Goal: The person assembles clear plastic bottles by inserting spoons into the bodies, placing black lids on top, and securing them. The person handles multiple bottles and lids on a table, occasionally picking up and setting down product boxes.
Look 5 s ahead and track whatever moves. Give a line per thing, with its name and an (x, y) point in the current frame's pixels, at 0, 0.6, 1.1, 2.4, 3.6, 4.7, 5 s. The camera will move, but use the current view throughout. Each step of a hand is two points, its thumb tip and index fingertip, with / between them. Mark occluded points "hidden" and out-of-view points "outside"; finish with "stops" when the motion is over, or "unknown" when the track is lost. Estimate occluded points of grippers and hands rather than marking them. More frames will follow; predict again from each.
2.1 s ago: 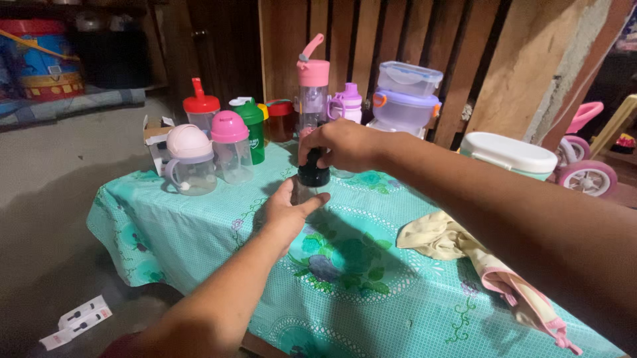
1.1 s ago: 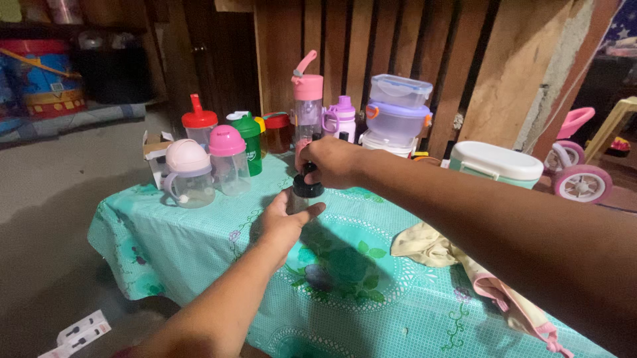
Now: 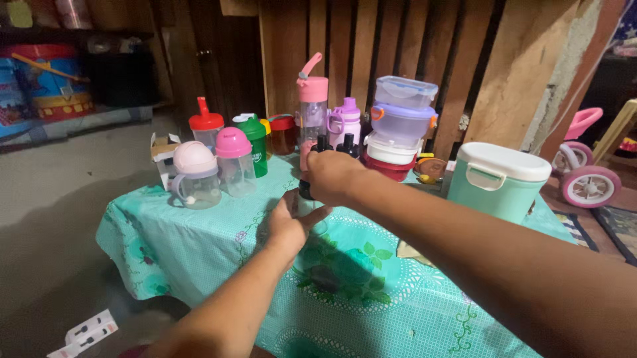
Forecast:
clear small bottle body: (308, 206) (311, 207) (316, 206) (276, 192) stops
black lid ring: (306, 190) (310, 189) (317, 189) (265, 173) stops
black cap with stem: hidden hidden (318, 177) (262, 161) stops
white product box with red label flap: (88, 333) (88, 333) (88, 333) (88, 333) (88, 333) (24, 315) outside
left hand: (329, 209)/(313, 192) (333, 213)/(310, 192) (313, 221)/(305, 201) (104, 289)/(95, 274) outside outside/(125, 355) (100, 323)/(108, 318)
right hand: (314, 186)/(316, 175) (320, 185)/(325, 166) (306, 217)/(331, 168) (113, 276)/(105, 261) (128, 251)/(133, 244) (159, 307)/(174, 285) (116, 329)/(101, 273)

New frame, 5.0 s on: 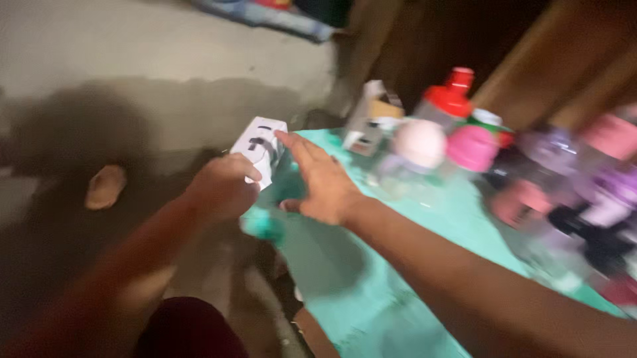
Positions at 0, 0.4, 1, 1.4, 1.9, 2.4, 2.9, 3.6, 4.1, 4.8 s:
white product box with red label flap: (258, 149) (508, 200) (630, 222) (597, 180) (594, 148) (566, 138) (555, 140) (558, 126) (587, 133) (592, 145)
white product box with brown flap: (370, 121) (370, 121) (370, 121) (370, 121) (370, 121) outside outside (607, 57) (571, 118) (526, 100)
sippy cup with pale pink lid: (411, 159) (411, 159) (411, 159) (401, 62) (495, 61) stops
left hand: (254, 185)/(258, 180) (426, 163)/(427, 151) (419, 107)/(378, 31) (373, 104)/(321, 65) (330, 72)/(302, 34) (317, 24)/outside (341, 8)/outside (494, 91)/(454, 7) (543, 144)/(507, 94) (505, 144)/(464, 105)
right hand: (285, 210)/(279, 134) (367, 208)/(410, 105) (531, 176)/(567, 170) (510, 186)/(565, 139) (510, 176)/(588, 127) (503, 173)/(578, 128) (505, 174)/(573, 132) (513, 157)/(597, 118) (538, 169)/(632, 138) (557, 202)/outside

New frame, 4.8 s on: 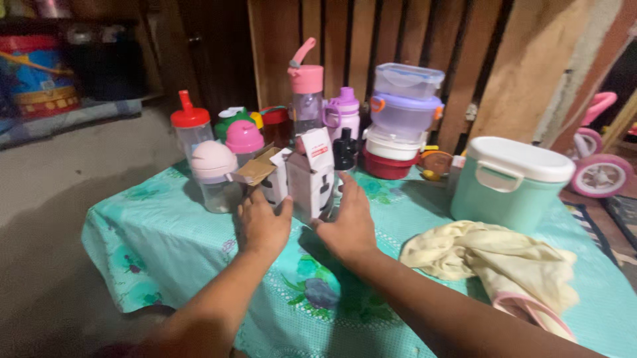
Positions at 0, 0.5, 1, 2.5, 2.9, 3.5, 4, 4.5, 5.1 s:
clear small bottle body: (344, 177) (344, 177) (344, 177) (344, 177) (344, 177) (344, 177) (344, 177) (343, 190) (330, 202)
black lid ring: (344, 162) (344, 162) (344, 162) (344, 162) (344, 162) (344, 162) (344, 162) (345, 167) (331, 185)
black cap with stem: (344, 149) (344, 149) (344, 149) (344, 149) (344, 149) (344, 149) (344, 149) (349, 157) (345, 179)
white product box with red label flap: (312, 183) (317, 180) (317, 180) (317, 180) (317, 180) (329, 188) (413, 181) (415, 181) (433, 196)
white product box with upright flap: (456, 172) hidden hidden (549, 127) (404, 180) (412, 165) stops
mint container with white lid: (510, 185) (549, 184) (465, 174) (485, 188) stops
left hand: (288, 200)/(257, 190) (294, 217)/(272, 206) (323, 226)/(293, 208) (327, 230)/(306, 216) (335, 226)/(296, 203) (341, 223)/(302, 199) (355, 218)/(332, 188) (359, 194)/(328, 175) (348, 212)/(319, 188)
right hand: (314, 221)/(343, 173) (452, 162)/(478, 114) (440, 170)/(485, 133) (554, 106)/(614, 117) (415, 161)/(383, 145) (352, 184)/(364, 161) (397, 204)/(439, 175) (408, 209)/(443, 169) (340, 163)/(343, 153)

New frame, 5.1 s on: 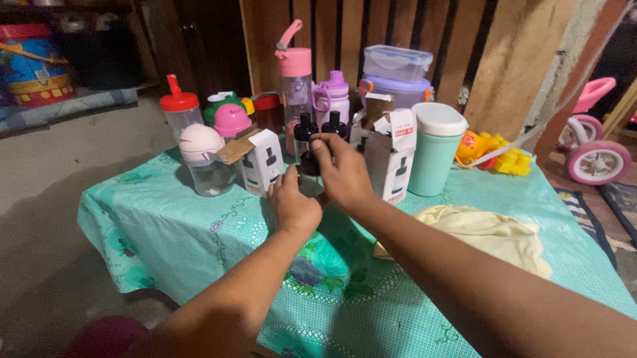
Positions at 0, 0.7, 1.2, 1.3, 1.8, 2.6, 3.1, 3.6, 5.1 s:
clear small bottle body: (311, 185) (304, 181) (305, 180) (305, 178) (308, 179) (300, 187) (301, 190) (292, 183) hidden
black lid ring: (311, 167) (302, 160) (304, 157) (305, 157) (309, 156) (303, 162) (304, 151) (315, 138) hidden
black cap with stem: (313, 155) (359, 130) (334, 190) (329, 189) (333, 203) (333, 203) (333, 203) (333, 203) (308, 189)
small white spoon: hidden hidden (334, 160) (332, 162) hidden hidden (347, 181) (347, 181) hidden
left hand: (328, 194)/(299, 171) (319, 185)/(293, 175) (320, 188)/(288, 166) (321, 189)/(290, 167) (308, 176)/(291, 162) (319, 192)/(299, 175) (305, 183)/(309, 185) (290, 172)/(296, 170) (323, 185)/(312, 163)
right hand: (314, 144)/(319, 135) (343, 130)/(352, 118) (344, 197)/(334, 168) (337, 174)/(337, 160) (300, 182)/(332, 144) (288, 167)/(306, 152) (294, 153)/(291, 154) (328, 148)/(316, 129) (322, 167)/(330, 164)

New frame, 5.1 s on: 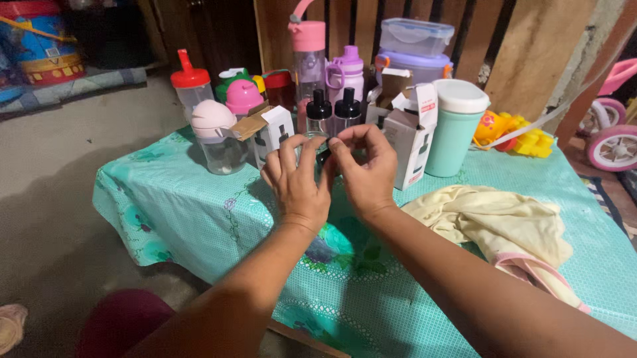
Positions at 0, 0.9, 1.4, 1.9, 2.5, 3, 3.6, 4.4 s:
black lid ring: hidden (330, 169) (330, 169) (330, 169) (330, 169) (330, 169) (330, 169) (334, 140)
black cap with stem: (323, 159) (314, 106) (315, 103) (302, 93) (302, 82) (288, 110) (276, 135) (274, 134)
small white spoon: hidden (370, 82) (362, 72) (342, 35) (356, 34) (387, 62) (346, 118) (296, 185)
left hand: (334, 162)/(323, 139) (325, 118)/(313, 114) (299, 97)/(312, 113) (291, 89)/(306, 114) (302, 77)/(316, 90) (334, 122)/(346, 154) (291, 140)/(275, 136) (283, 130)/(281, 120)
right hand: (334, 143)/(342, 140) (333, 101)/(331, 106) (332, 87)/(330, 111) (316, 61)/(313, 83) (332, 54)/(331, 66) (310, 100)/(305, 104) (317, 119)/(315, 108) (325, 141)/(341, 144)

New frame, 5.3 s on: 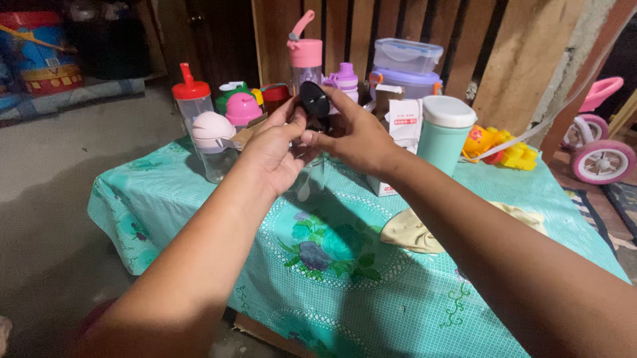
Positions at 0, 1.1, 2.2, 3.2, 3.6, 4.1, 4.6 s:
black lid ring: (318, 121) (313, 127) (309, 156) stops
black cap with stem: (314, 98) (311, 119) (309, 147) stops
left hand: (305, 113)/(308, 93) (299, 134)/(307, 116) (316, 180)/(295, 138) (316, 178)/(298, 140) (314, 178)/(295, 142) (308, 181)/(290, 148) (307, 181)/(294, 146)
right hand: (305, 140)/(311, 85) (307, 137)/(310, 103) (307, 170)/(311, 128) (306, 168)/(329, 152) (305, 171)/(315, 141) (303, 174)/(325, 151) (300, 175)/(314, 146)

